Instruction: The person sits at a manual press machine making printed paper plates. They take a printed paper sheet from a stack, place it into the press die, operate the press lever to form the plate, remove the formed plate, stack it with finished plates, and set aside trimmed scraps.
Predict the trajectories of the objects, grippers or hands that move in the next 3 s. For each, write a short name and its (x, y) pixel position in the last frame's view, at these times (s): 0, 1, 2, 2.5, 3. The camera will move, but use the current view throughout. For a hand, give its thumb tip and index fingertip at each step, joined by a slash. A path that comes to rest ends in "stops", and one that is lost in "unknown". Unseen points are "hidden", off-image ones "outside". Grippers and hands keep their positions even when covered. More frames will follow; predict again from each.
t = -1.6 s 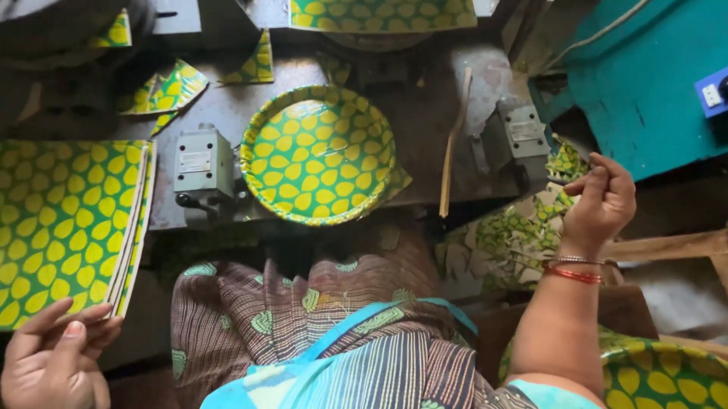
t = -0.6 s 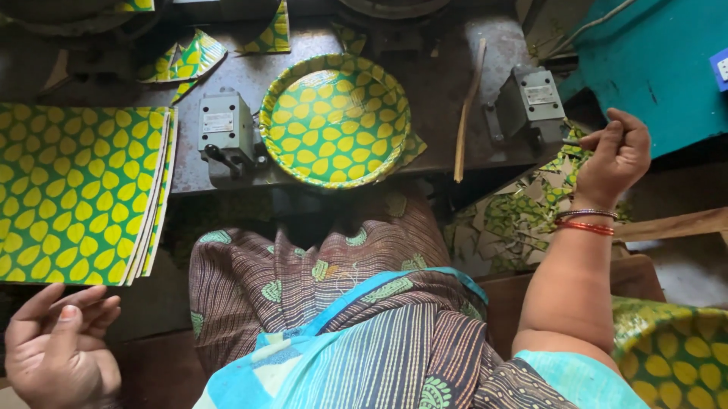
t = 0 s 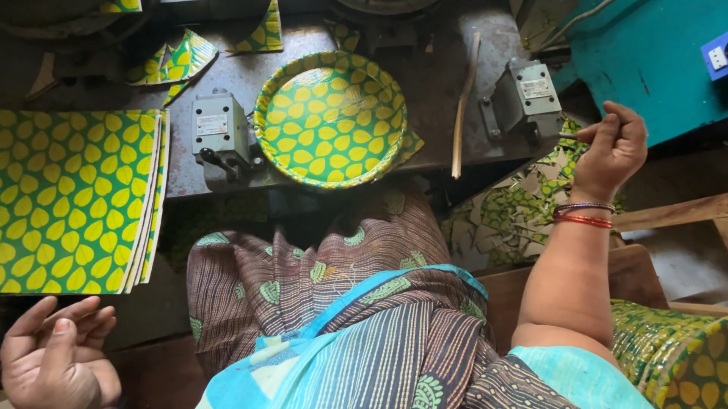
leaf-print paper plate: (330, 119) (330, 119) (369, 125) (622, 288) (675, 359)
right hand: (613, 114)/(609, 108) (616, 114)/(611, 108) (388, 212)/(377, 201) (563, 287)/(569, 278) (612, 327)/(643, 322)

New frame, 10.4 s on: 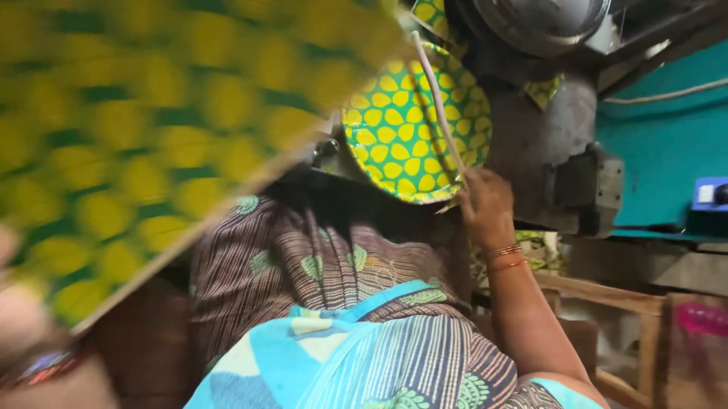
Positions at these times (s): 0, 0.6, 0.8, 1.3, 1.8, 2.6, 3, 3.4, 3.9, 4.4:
thin wooden stick: (439, 111) (488, 135) (506, 144) stops
leaf-print paper sheet: (159, 125) (553, 137) (616, 97) (602, 49) (634, 52) stops
black valve lever: hidden outside outside outside outside (705, 289) (727, 277) (726, 269) outside (724, 262)
left hand: (27, 227)/(10, 222) (303, 210)/(306, 179) (260, 224)/(261, 198) (124, 272)/(117, 248) (121, 265)/(119, 240) (228, 223)/(232, 201) (258, 221)/(258, 198) (260, 219)/(263, 196) (236, 222)/(239, 197) (243, 224)/(247, 200)
right hand: (471, 194)/(473, 169) (593, 227)/(594, 216) (622, 178)/(620, 169) (621, 104)/(628, 90) (666, 102)/(660, 98) (698, 283)/(693, 274) (723, 265)/(718, 259) (715, 256)/(708, 251) (707, 252)/(700, 246) (704, 249)/(701, 244)

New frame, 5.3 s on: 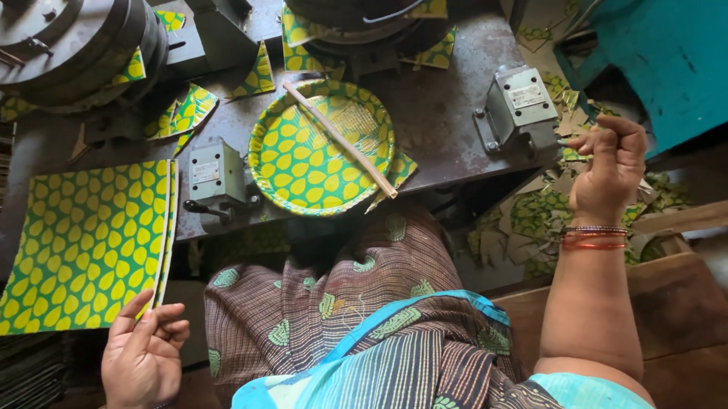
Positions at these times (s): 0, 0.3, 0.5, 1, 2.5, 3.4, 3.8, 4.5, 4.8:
leaf-print paper sheet: (89, 245) (89, 245) (89, 245) (89, 245) (74, 201) (67, 192) (11, 235) (24, 297) outside
leaf-print paper plate: hidden hidden hidden hidden hidden hidden outside outside (11, 155)
left hand: (145, 316)/(147, 294) (145, 319)/(146, 297) (141, 324)/(141, 304) (114, 326)/(110, 311) (118, 260)/(93, 272) (101, 258)/(80, 270) (51, 317)/(47, 316) (53, 392)/(50, 380) outside
right hand: (608, 129)/(599, 126) (606, 128)/(603, 125) (604, 125)/(600, 119) (389, 90)/(384, 74) (199, 143)/(206, 128) (207, 144)/(215, 127) (208, 196)/(211, 172) (178, 45)/(153, 13) (185, 181)/(166, 191)

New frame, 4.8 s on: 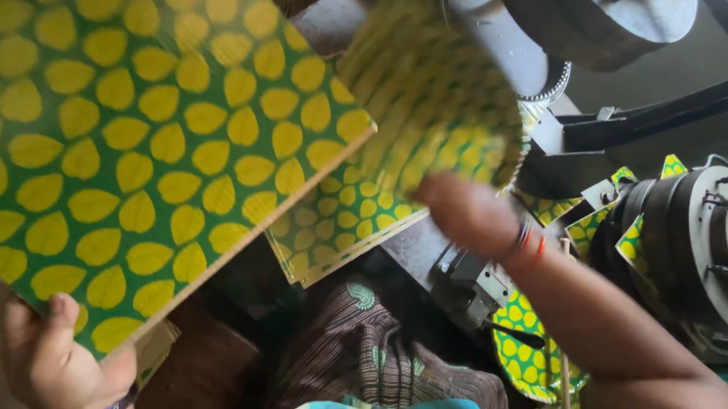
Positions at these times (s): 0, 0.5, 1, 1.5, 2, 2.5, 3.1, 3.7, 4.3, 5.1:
leaf-print paper sheet: (154, 142) (134, 185) (11, 203) outside (95, 164) (116, 167) (89, 166) (85, 170) (31, 183) (41, 183)
leaf-print paper plate: (430, 102) (379, 187) (365, 186) (366, 189) (485, 88) (485, 40) (438, 69) stops
black valve lever: (519, 335) (519, 335) (519, 335) (519, 335) (519, 335) (519, 335) (519, 335) (426, 297) (428, 288) (427, 290)
left hand: (71, 299)/(62, 267) (18, 296)/(12, 267) (47, 298)/(10, 265) (28, 324)/(2, 280) (68, 295)/(31, 255) (85, 300)/(54, 266) (67, 306)/(35, 271) (53, 307)/(15, 262) (44, 316)/(2, 280) (44, 301)/(0, 267)
right hand: (435, 207)/(411, 198) (467, 204)/(460, 177) (317, 248)/(325, 212) (506, 199)/(487, 193) (558, 141)/(559, 123) (449, 68)/(451, 41) (484, 289)/(464, 254) (432, 304)/(410, 297) (433, 286)/(415, 280) (431, 288)/(416, 281)

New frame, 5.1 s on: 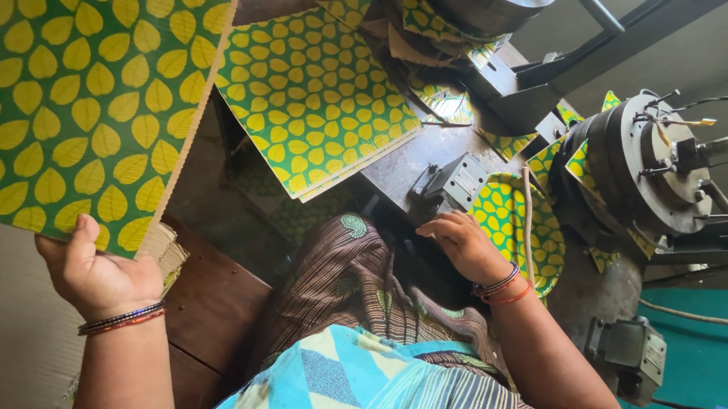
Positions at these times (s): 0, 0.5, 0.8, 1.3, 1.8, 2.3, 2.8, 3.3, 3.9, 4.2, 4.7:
leaf-print paper sheet: (97, 108) (96, 121) (95, 124) (99, 129) (131, 102) (208, 96) (203, 97) (204, 88) (175, 120) (173, 123) (158, 135)
leaf-print paper plate: (438, 20) (438, 20) (438, 20) (438, 20) (438, 20) (438, 20) (438, 20) (438, 20) (438, 20) (469, 32) (425, 81)
black valve lever: (432, 228) (433, 228) (434, 228) (439, 227) (479, 211) stops
left hand: (90, 227)/(50, 196) (86, 230)/(49, 199) (87, 233)/(49, 204) (89, 235)/(51, 206) (124, 197)/(105, 182) (193, 181)/(164, 155) (150, 177)/(137, 152) (148, 189)/(150, 171) (125, 223)/(116, 201) (128, 242)/(112, 212) (100, 262)/(85, 241)
right hand: (434, 239)/(421, 232) (437, 236)/(425, 231) (438, 237)/(426, 231) (447, 236)/(434, 228) (527, 179)/(520, 174) (503, 174)/(492, 170) (499, 168)/(489, 164) (499, 170)/(488, 165) (481, 251)/(483, 217) (461, 107)/(481, 69) (422, 144)/(413, 129)

